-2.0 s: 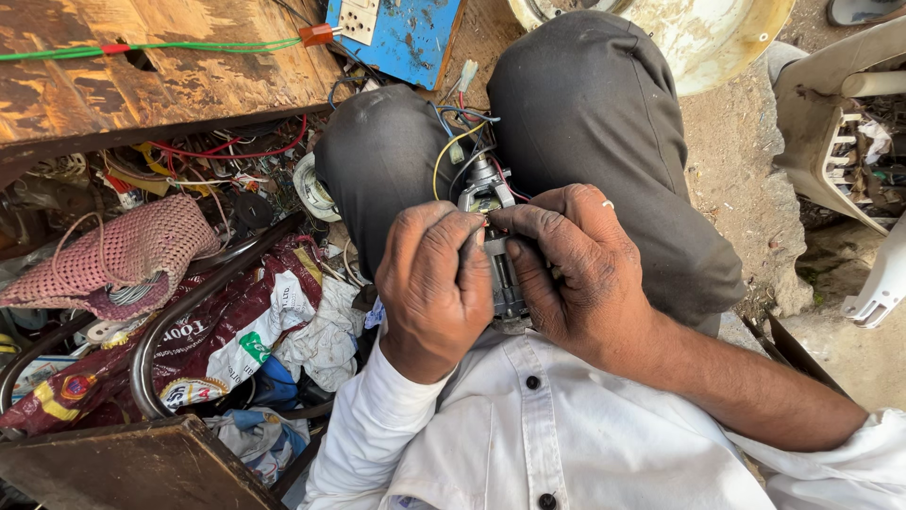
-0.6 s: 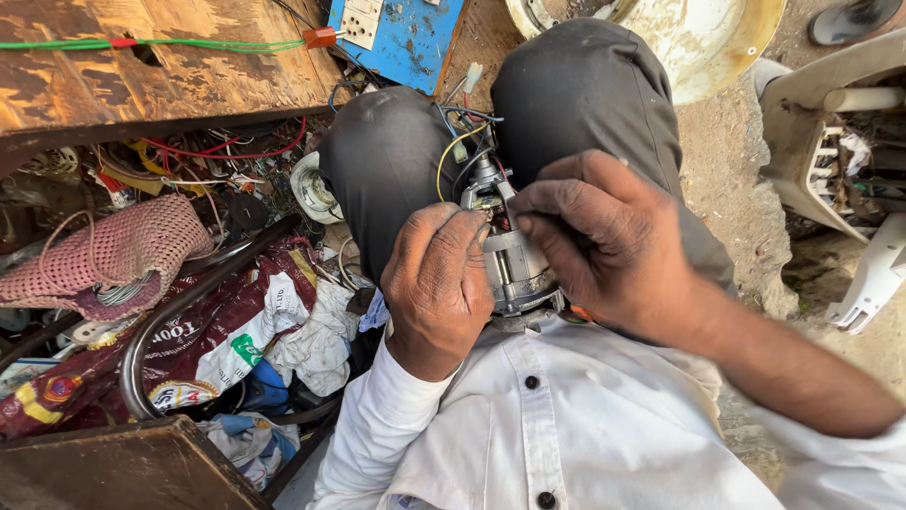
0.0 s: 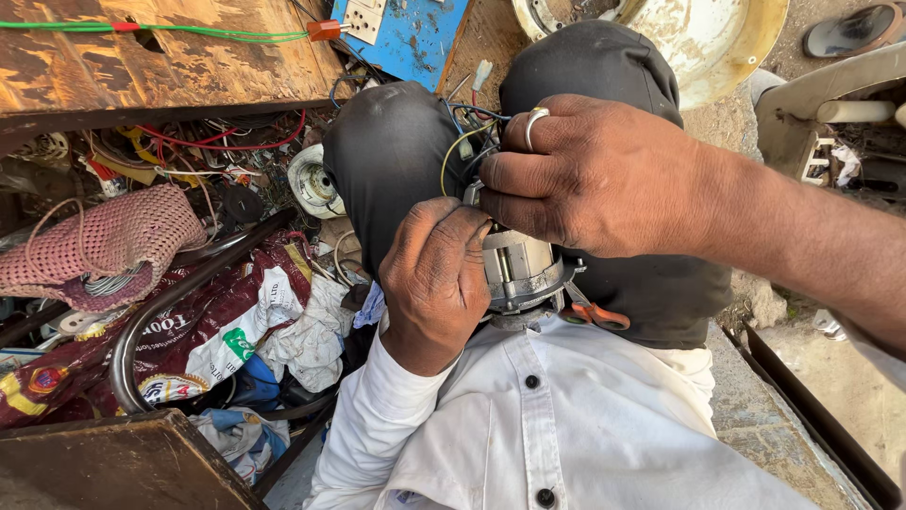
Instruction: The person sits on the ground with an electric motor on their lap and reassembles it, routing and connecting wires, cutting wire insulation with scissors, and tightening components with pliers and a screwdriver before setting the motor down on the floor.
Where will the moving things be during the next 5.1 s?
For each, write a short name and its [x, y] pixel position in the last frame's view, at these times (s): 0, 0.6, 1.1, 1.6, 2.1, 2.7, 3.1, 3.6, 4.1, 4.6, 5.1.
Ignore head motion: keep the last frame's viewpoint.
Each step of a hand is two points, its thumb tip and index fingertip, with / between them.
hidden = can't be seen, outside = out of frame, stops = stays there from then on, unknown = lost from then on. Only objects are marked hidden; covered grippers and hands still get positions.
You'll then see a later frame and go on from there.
metal electric motor with wires: [515, 255] [510, 259] [514, 254] [511, 248] [523, 236] [534, 243] stops
orange-handled scissors: [589, 310] [589, 310] [589, 310] [589, 310] [602, 284] [667, 257] [612, 272] [566, 227] [568, 233] [568, 212] [568, 220]
left hand: [475, 226]/[478, 210] [472, 235]/[460, 221] [483, 242]/[483, 220] [492, 264]/[436, 206] [532, 240]/[491, 216] [539, 210]/[531, 188] [544, 205]/[538, 179] [536, 206]/[541, 184] [528, 199]/[528, 181] [518, 190]/[522, 173] [524, 193]/[526, 180]
right hand: [538, 223]/[487, 196] [502, 218]/[487, 201] [485, 198]/[489, 183] [494, 198]/[484, 183] [578, 304]/[621, 251] [670, 271]/[648, 187] [609, 323]/[589, 229] [602, 271]/[579, 189] [607, 269]/[573, 190] [603, 237]/[574, 171] [600, 250]/[568, 178]

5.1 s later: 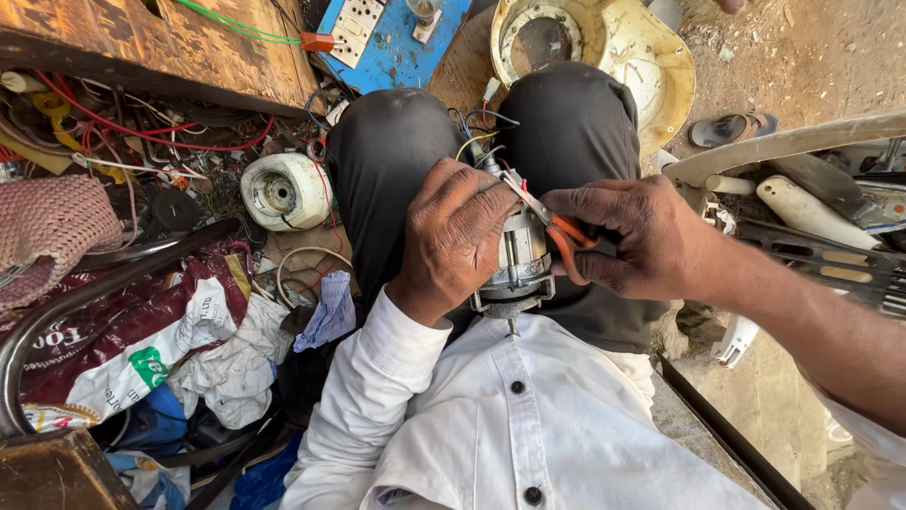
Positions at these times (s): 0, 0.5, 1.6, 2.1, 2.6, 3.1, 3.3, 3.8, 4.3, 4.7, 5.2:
metal electric motor with wires: [518, 249] [518, 250] [521, 248] [520, 247] [515, 247] [515, 245] [519, 243] [521, 244] [519, 248] [519, 246] [498, 247]
orange-handled scissors: [555, 227] [598, 201] [547, 206] [545, 210] [549, 205] [716, 124] [604, 229] [556, 217] [558, 206] [562, 206] [574, 249]
left hand: [509, 205]/[515, 192] [504, 203]/[509, 188] [510, 182]/[505, 175] [509, 184]/[504, 174] [514, 179]/[509, 170] [505, 180]/[504, 173] [516, 178]/[512, 169] [511, 183]/[514, 167] [509, 188]/[524, 163] [514, 189]/[519, 170] [477, 193]/[473, 182]
right hand: [568, 264]/[544, 198] [591, 268]/[572, 191] [563, 241]/[545, 177] [574, 249]/[549, 180] [566, 244]/[540, 203] [705, 150]/[706, 110] [604, 280]/[586, 215] [566, 268]/[546, 206] [572, 241]/[549, 191] [574, 243]/[553, 191] [579, 294]/[562, 235]

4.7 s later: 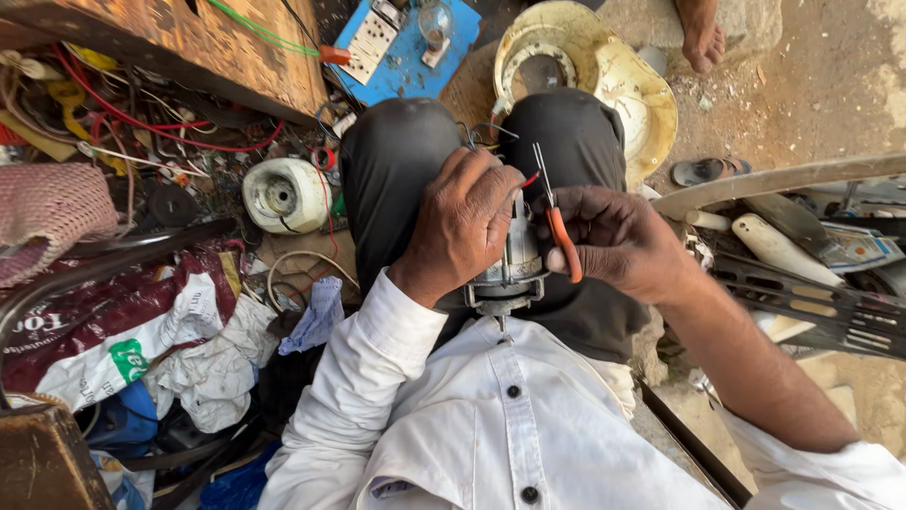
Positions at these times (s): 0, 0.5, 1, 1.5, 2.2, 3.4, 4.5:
metal electric motor with wires: [514, 252] [494, 252] [494, 253] [500, 257] [515, 256] [517, 253] [514, 248]
orange-handled scissors: [555, 218] [561, 258] [561, 260] [544, 254] [542, 250] [615, 179] [577, 331]
left hand: [512, 199]/[517, 181] [477, 201]/[474, 189] [478, 204]/[469, 187] [485, 204]/[482, 190] [504, 204]/[504, 192] [506, 200]/[509, 184] [508, 202]/[510, 187]
right hand: [564, 256]/[546, 207] [568, 303]/[553, 247] [571, 305]/[553, 237] [564, 303]/[545, 238] [547, 304]/[531, 232] [585, 233]/[600, 165] [689, 127]/[672, 142]

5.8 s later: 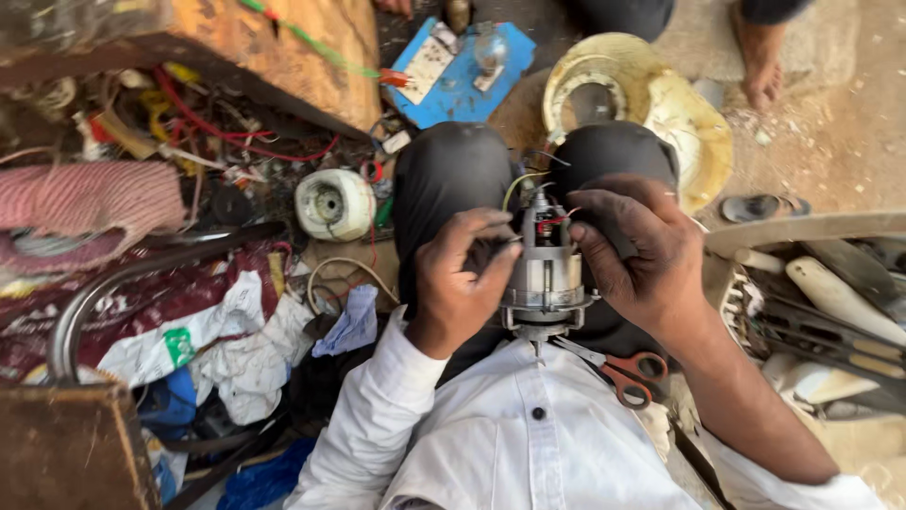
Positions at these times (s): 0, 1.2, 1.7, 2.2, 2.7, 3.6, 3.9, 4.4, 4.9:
metal electric motor with wires: [544, 269] [548, 273] [554, 274] [556, 274] [562, 272] [565, 273] [569, 272] [561, 275] [569, 271]
left hand: [514, 244]/[502, 213] [539, 247]/[530, 231] [526, 249]/[526, 230] [543, 240]/[530, 221] [553, 241]/[538, 218] [555, 240]/[550, 216] [558, 240]/[553, 214] [559, 243]/[558, 217] [562, 246]/[555, 216]
right hand: [572, 224]/[578, 194] [555, 253]/[568, 239] [580, 270]/[555, 243] [558, 240]/[577, 244] [584, 253]/[584, 224] [585, 251]/[578, 228] [586, 227]/[598, 251] [572, 238]/[589, 232] [585, 246]/[579, 225]

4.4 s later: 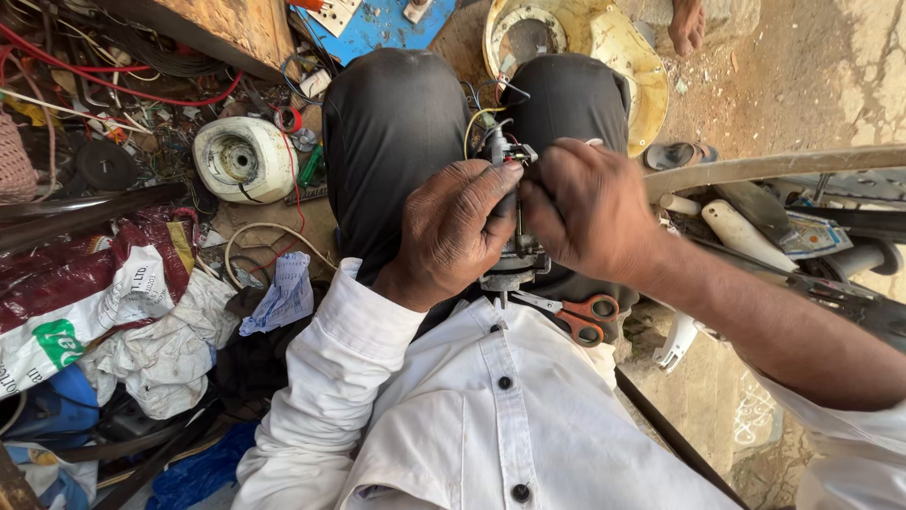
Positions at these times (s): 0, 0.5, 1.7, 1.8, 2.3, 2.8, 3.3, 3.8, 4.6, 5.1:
metal electric motor with wires: [514, 229] [523, 226] [518, 226] [521, 225] [519, 225] [504, 226] [497, 227] [489, 234] [491, 230] [500, 227]
left hand: [511, 196]/[513, 167] [514, 199]/[511, 166] [508, 191]/[504, 148] [509, 191]/[505, 147] [511, 190]/[514, 139] [490, 171]/[495, 152] [474, 185]/[491, 152] [407, 185]/[408, 155] [491, 310]/[497, 260] [474, 327]/[509, 297]
right hand: [524, 190]/[540, 183] [538, 198]/[533, 176] [540, 186]/[535, 181] [538, 190]/[533, 180] [527, 187]/[537, 176] [523, 190]/[536, 172] [521, 183]/[525, 170] [563, 209]/[571, 204] [562, 271]/[569, 225] [538, 248]/[482, 202]

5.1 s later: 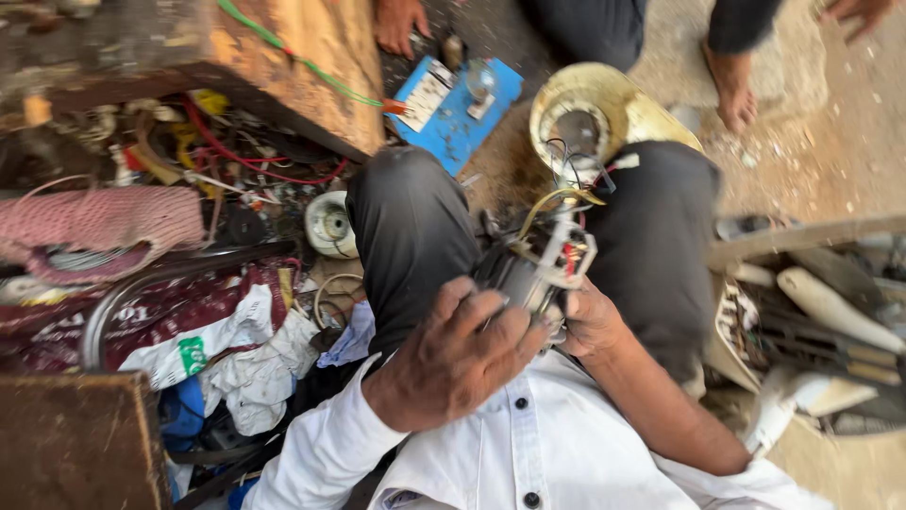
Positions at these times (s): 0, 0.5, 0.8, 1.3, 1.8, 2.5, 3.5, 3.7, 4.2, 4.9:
metal electric motor with wires: [535, 272] [535, 255] [537, 250] [532, 234] [508, 236] [527, 226] [502, 219] [491, 216] stops
red tape roll: [376, 194] [376, 194] [376, 194] [376, 194] [378, 194] hidden [466, 252] [467, 254] [480, 252] [483, 262]
left hand: [507, 357]/[534, 326] [513, 309]/[480, 245] [524, 301]/[483, 251] [480, 254]/[436, 242] [408, 189]/[402, 184] outside [485, 270]/[466, 231] [500, 285]/[481, 241] [498, 275]/[488, 230] [519, 289]/[493, 239]
right hand: [574, 294]/[526, 256] [557, 275]/[532, 234] [562, 254]/[531, 231] [531, 231]/[523, 205] [482, 252]/[514, 229] [506, 216]/[545, 223] [507, 278]/[509, 258] [508, 282]/[513, 263] [518, 277]/[524, 264] [528, 281]/[524, 266]

